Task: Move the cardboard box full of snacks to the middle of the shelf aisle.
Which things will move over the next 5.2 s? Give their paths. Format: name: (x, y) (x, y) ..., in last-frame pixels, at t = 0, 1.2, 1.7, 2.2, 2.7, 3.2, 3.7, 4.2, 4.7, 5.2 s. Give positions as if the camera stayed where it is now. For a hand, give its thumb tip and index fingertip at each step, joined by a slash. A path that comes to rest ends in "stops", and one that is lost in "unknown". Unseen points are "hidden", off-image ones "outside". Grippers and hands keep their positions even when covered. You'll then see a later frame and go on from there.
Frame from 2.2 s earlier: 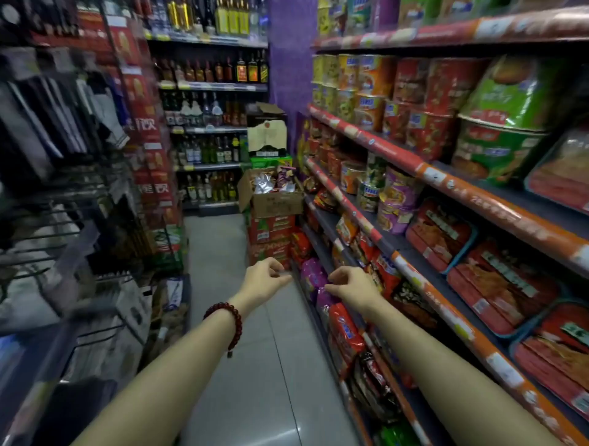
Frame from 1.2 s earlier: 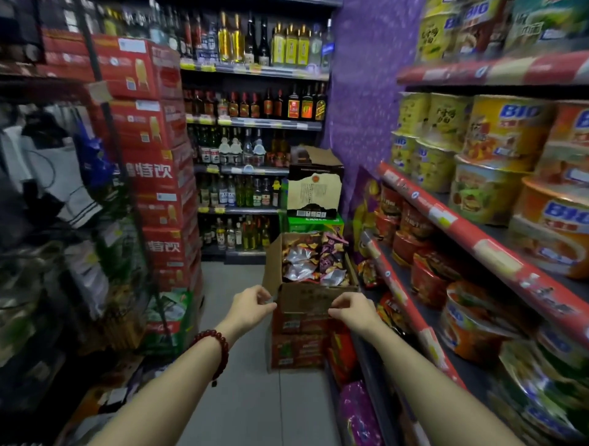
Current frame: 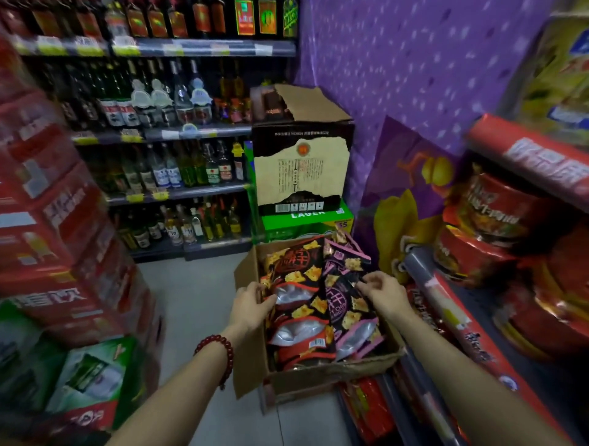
open cardboard snack box: (318, 313) (312, 316) (312, 315) (309, 323) (295, 310) (296, 327) (326, 421) outside outside outside
black and red biscuit pouch: (294, 269) (294, 269) (287, 272) (278, 278) (264, 256) (287, 261) (343, 358) outside outside outside
black and pink biscuit pouch: (344, 257) (344, 257) (342, 265) (335, 263) (323, 248) (344, 292) outside outside hidden hidden
black and red biscuit pouch: (298, 322) (298, 322) (290, 321) (279, 330) (245, 309) (224, 318) (252, 414) outside outside outside
black and pink biscuit pouch: (350, 313) (350, 313) (341, 321) (337, 327) (314, 317) (298, 363) outside outside outside hidden
left hand: (275, 296)/(264, 291) (253, 313)/(252, 296) (260, 319)/(247, 303) (239, 332)/(242, 317) (203, 305)/(214, 296) (197, 288)/(214, 277) (234, 355)/(255, 338) (306, 444)/(334, 430) outside outside
right hand: (357, 283)/(362, 282) (372, 303)/(372, 299) (365, 310)/(366, 302) (368, 315)/(366, 302) (353, 307)/(353, 293) (340, 374)/(364, 362) outside outside unknown

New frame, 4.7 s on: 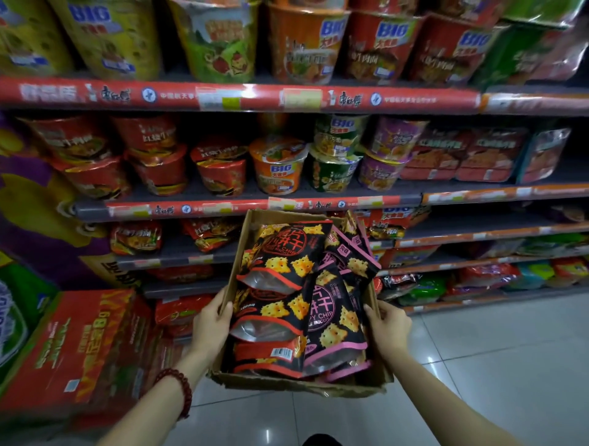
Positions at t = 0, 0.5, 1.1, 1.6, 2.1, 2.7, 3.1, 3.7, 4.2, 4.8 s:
open cardboard snack box: (304, 302) (351, 309) (396, 323) (484, 351) (533, 362) (555, 339) outside outside outside outside
black and red biscuit pouch: (283, 254) (342, 259) (399, 271) (498, 300) (560, 314) outside outside outside outside outside
black and pink biscuit pouch: (351, 257) (407, 277) (468, 304) (579, 350) outside outside outside outside outside outside
black and red biscuit pouch: (271, 315) (317, 317) (361, 321) (446, 342) (493, 346) (519, 312) (578, 322) outside outside outside
black and pink biscuit pouch: (331, 318) (379, 335) (422, 355) (515, 395) (565, 411) (572, 375) outside outside outside outside
left hand: (230, 302)/(230, 284) (284, 295)/(286, 278) (330, 292)/(335, 278) (413, 308)/(415, 296) (460, 307)/(465, 297) (501, 276)/(511, 273) (558, 287)/(565, 284) outside outside outside
right hand: (368, 306)/(368, 303) (417, 330)/(416, 327) (471, 359)/(466, 360) (573, 412)/(565, 409) outside outside outside outside outside outside

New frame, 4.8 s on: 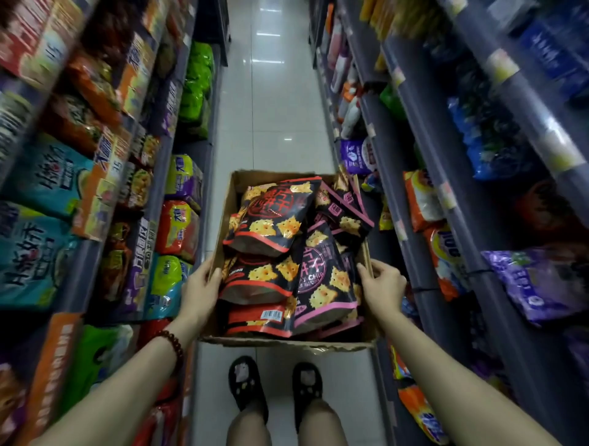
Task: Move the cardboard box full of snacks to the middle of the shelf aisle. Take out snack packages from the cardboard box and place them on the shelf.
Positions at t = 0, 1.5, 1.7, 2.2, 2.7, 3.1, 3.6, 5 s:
open cardboard snack box: (291, 259) (274, 280) stops
black and red biscuit pouch: (272, 214) (263, 256) (263, 256) (265, 256) (267, 254) (265, 258) (252, 251) (167, 204)
black and pink biscuit pouch: (343, 213) (299, 252) (299, 251) (292, 251) (292, 251) (295, 253) (293, 252) (254, 184)
black and pink biscuit pouch: (322, 279) (290, 285) stops
left hand: (219, 268)/(218, 252) (242, 283)/(240, 274) (242, 283)/(240, 274) (250, 253)/(248, 247) (258, 252)/(248, 245) (262, 255)/(259, 254) (245, 255)/(249, 252) (167, 207)/(160, 207)
right hand: (360, 264)/(363, 262) (308, 276)/(308, 273) (308, 276)/(309, 275) (299, 253)/(302, 247) (294, 255)/(298, 246) (303, 253)/(305, 251) (297, 260)/(300, 251) (267, 142)/(267, 137)

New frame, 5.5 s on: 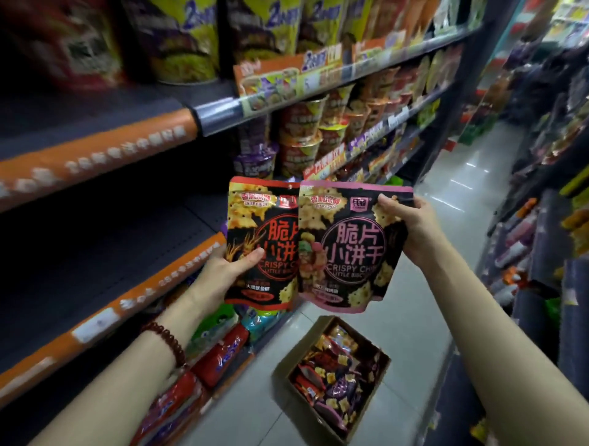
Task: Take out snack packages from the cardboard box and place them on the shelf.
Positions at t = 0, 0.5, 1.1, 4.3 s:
black and red biscuit pouch: (267, 244) outside hidden hidden
black and pink biscuit pouch: (352, 246) (186, 225) outside outside
left hand: (265, 252)/(262, 241) outside unknown
right hand: (374, 199)/(374, 196) (204, 128)/(205, 123) outside outside

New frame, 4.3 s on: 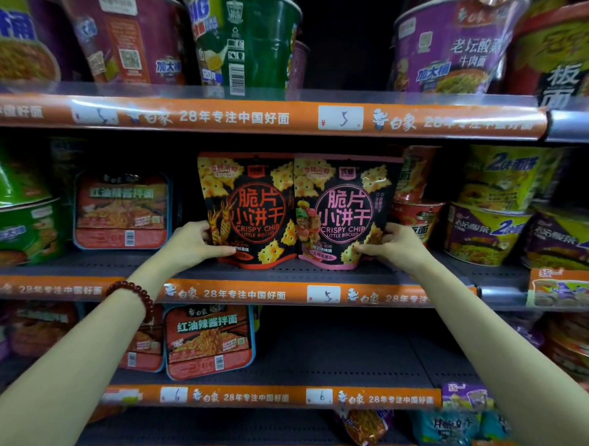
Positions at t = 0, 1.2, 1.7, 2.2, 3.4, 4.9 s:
black and red biscuit pouch: (248, 210) (255, 200) stops
black and pink biscuit pouch: (344, 211) (346, 195) stops
left hand: (239, 250)/(234, 235) outside/(465, 430) outside outside outside outside
right hand: (354, 249)/(365, 233) outside outside outside outside outside

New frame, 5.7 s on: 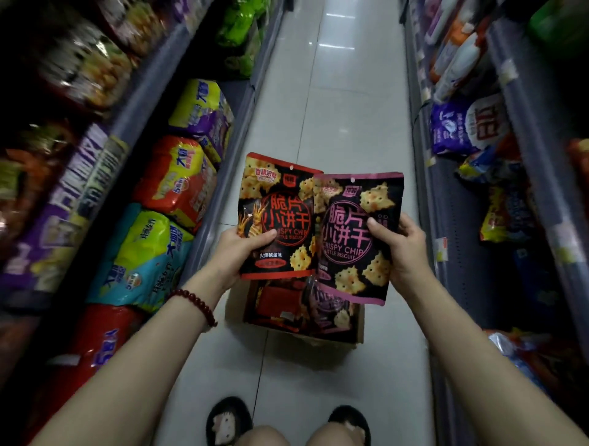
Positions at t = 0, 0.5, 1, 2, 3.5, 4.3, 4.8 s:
black and red biscuit pouch: (279, 219) outside hidden hidden hidden hidden hidden
left hand: (277, 238)/(271, 230) outside unknown
right hand: (365, 224)/(370, 212) outside unknown

